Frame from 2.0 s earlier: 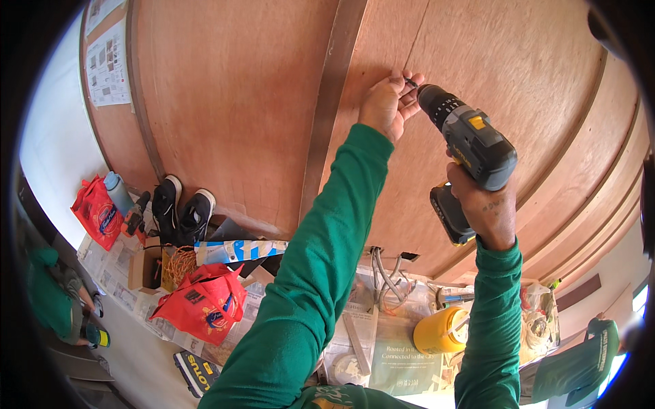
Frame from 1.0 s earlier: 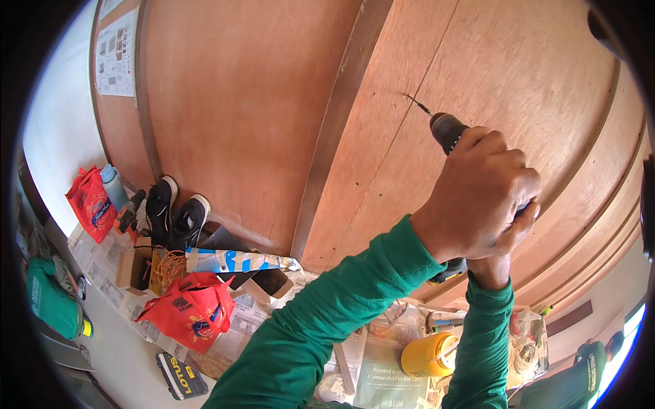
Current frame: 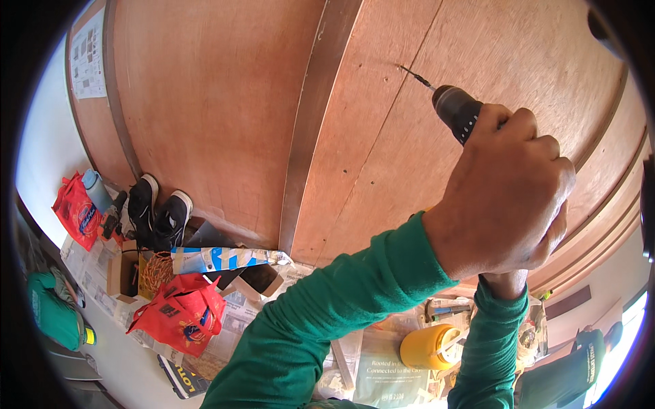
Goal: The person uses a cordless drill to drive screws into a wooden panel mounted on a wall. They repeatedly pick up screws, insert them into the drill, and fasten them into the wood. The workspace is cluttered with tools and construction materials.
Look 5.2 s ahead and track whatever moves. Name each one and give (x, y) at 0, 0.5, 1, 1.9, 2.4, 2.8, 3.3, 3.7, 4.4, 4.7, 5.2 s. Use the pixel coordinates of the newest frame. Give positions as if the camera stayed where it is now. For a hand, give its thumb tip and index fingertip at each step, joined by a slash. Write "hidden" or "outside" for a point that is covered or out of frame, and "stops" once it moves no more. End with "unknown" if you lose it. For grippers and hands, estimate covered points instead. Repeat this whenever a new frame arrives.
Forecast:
black and yellow cordless drill: (489, 148) (491, 147) (486, 145) (487, 147) (492, 158) (493, 151) (493, 146) (494, 152) (497, 160) (502, 169) (486, 335)
left hand: (548, 209)/(546, 193) (552, 208)/(550, 193) (550, 202)/(546, 188) (550, 201)/(546, 188) (553, 177)/(542, 166) (552, 170)/(537, 157) (549, 174)/(535, 156) (552, 179)/(539, 166) (403, 62)/(413, 74) (403, 66)/(415, 73) (389, 219)/(397, 243)
right hand: (511, 212)/(533, 178) (503, 216)/(534, 181) (507, 212)/(543, 176) (507, 208)/(551, 174) (462, 188)/(487, 144) (470, 167)/(503, 129) (466, 164)/(490, 121) (468, 169)/(494, 130) (469, 181)/(469, 169) (471, 185)/(472, 174) (459, 350)/(459, 346)

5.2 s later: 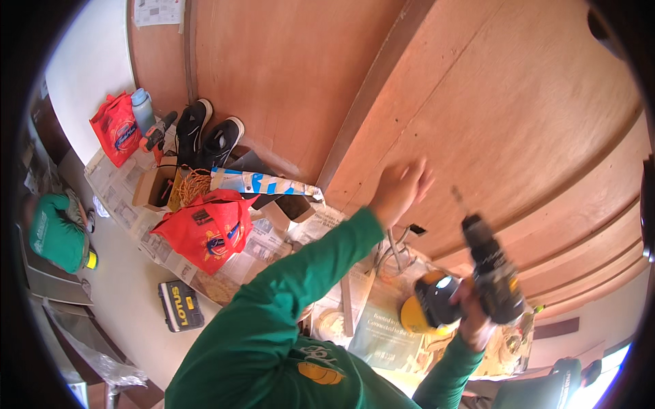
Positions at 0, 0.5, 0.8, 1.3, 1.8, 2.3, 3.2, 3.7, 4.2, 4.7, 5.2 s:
black and yellow cordless drill: (489, 276) (390, 337) (392, 336) (393, 337) (401, 346) (394, 341) (378, 340) (363, 335) (356, 337) (359, 342) (362, 341)
black screw: hidden hidden hidden hidden hidden hidden hidden hidden hidden (451, 82) (430, 65)
left hand: (419, 161)/(422, 183) (325, 309)/(324, 313) (308, 313)/(305, 310) (289, 265)/(283, 268) (155, 167)/(152, 175) (162, 192)/(153, 195) (130, 169)/(126, 166) (140, 145)/(138, 144) (378, 60)/(370, 49) (446, 83)/(448, 76) (426, 65)/(442, 39)
right hand: (464, 287)/(464, 283) (378, 343)/(390, 334) (378, 338)/(388, 332) (378, 340)/(383, 334) (387, 343)/(392, 339) (379, 341)/(385, 340) (360, 337)/(369, 334) (350, 335)/(361, 331) (345, 338)/(354, 335) (345, 338)/(354, 334) (346, 335)/(349, 333)

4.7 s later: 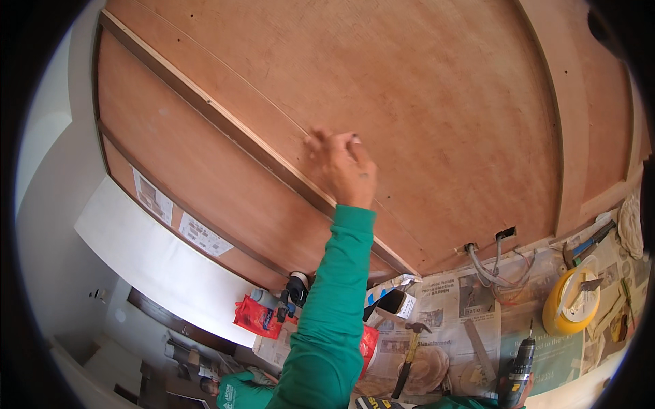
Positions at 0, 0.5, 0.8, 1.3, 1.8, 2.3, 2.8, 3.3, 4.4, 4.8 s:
black and yellow cordless drill: (519, 376) (522, 373) (527, 368) (532, 357) (421, 232) (321, 179) (329, 171) (328, 166) (311, 164) (425, 283)
black screw: (355, 136) (330, 153) (370, 200) hidden hidden hidden hidden hidden hidden hidden
left hand: (354, 144)/(348, 137) (330, 155)/(306, 134) (362, 198)/(363, 193) (356, 229)/(358, 225) (376, 310)/(383, 301) (334, 224)/(283, 192) (332, 194)/(283, 179) (324, 189)/(280, 171) (284, 176)/(268, 159) (335, 244)/(342, 227)
right hand: (503, 379)/(511, 371) (503, 376)/(507, 372) (506, 376)/(510, 370) (513, 370)/(519, 356) (417, 266)/(426, 250) (347, 190)/(346, 162) (359, 195)/(357, 165) (360, 189)/(358, 158) (346, 185)/(345, 154) (409, 311)/(414, 303)

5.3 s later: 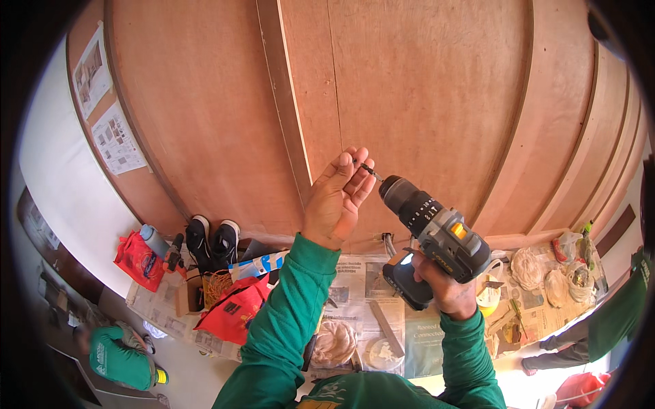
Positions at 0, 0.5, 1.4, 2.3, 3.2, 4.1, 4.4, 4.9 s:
black and yellow cordless drill: (440, 237) (433, 235) (420, 207) (397, 125) (392, 116) (386, 113) (379, 103) (394, 102)
black screw: (357, 162) (359, 166) (359, 155) (334, 82) (335, 82) (291, 87) (289, 91) (298, 90)
left hand: (346, 158)/(352, 150) (352, 158)/(357, 154) (352, 149)/(362, 149) (337, 86)/(350, 81) (336, 82)/(348, 75) (339, 110)/(341, 96) (426, 130)/(416, 95) (415, 124)/(406, 100)
right hand: (418, 263)/(420, 251) (410, 260)/(412, 248) (403, 231)/(405, 220) (382, 148)/(382, 133) (377, 139)/(378, 126) (383, 143)/(384, 125) (402, 144)/(409, 116) (417, 142)/(437, 103)

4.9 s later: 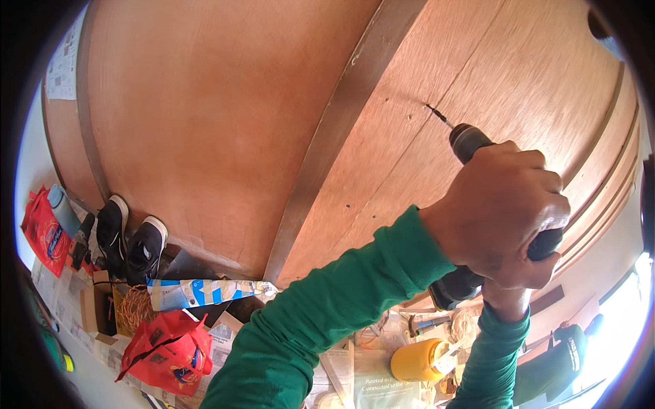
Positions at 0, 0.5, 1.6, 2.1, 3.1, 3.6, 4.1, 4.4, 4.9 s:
black and yellow cordless drill: (496, 189) (500, 190) (497, 184) (498, 178) (528, 311) (513, 326) (501, 225) (478, 193) (471, 181)
left hand: (541, 256)/(544, 223) (540, 252)/(544, 222) (542, 251)/(538, 222) (537, 247)/(537, 223) outside outside (537, 269)/(545, 242) (518, 237)/(521, 220) (516, 222)/(519, 199)
right hand: (490, 242)/(521, 207) (496, 242)/(527, 210) (498, 241)/(523, 213) (493, 228)/(515, 200) (513, 346)/(498, 314) (487, 357)/(487, 333) (467, 243)/(490, 205) (441, 217)/(475, 186) (441, 219)/(475, 182)

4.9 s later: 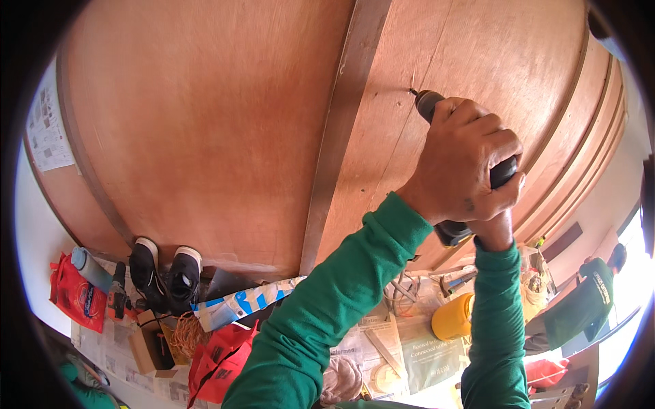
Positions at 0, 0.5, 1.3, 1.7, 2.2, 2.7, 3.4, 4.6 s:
black and yellow cordless drill: (466, 148) (475, 150) (453, 344) (441, 355) (430, 353) (422, 351) (420, 346) (450, 361)
left hand: (511, 177)/(509, 157) (526, 178)/(523, 158) (378, 132)/(399, 114) (370, 73)/(397, 67) (359, 65)/(373, 58) (365, 80)/(368, 59) (377, 82)/(375, 76) (403, 78)/(373, 86)
right hand: (448, 186)/(470, 146) (465, 185)/(474, 153) (447, 361)/(447, 349) (442, 372)/(438, 361) (434, 367)/(421, 350) (428, 363)/(418, 353) (424, 356)/(415, 348) (456, 370)/(444, 365)

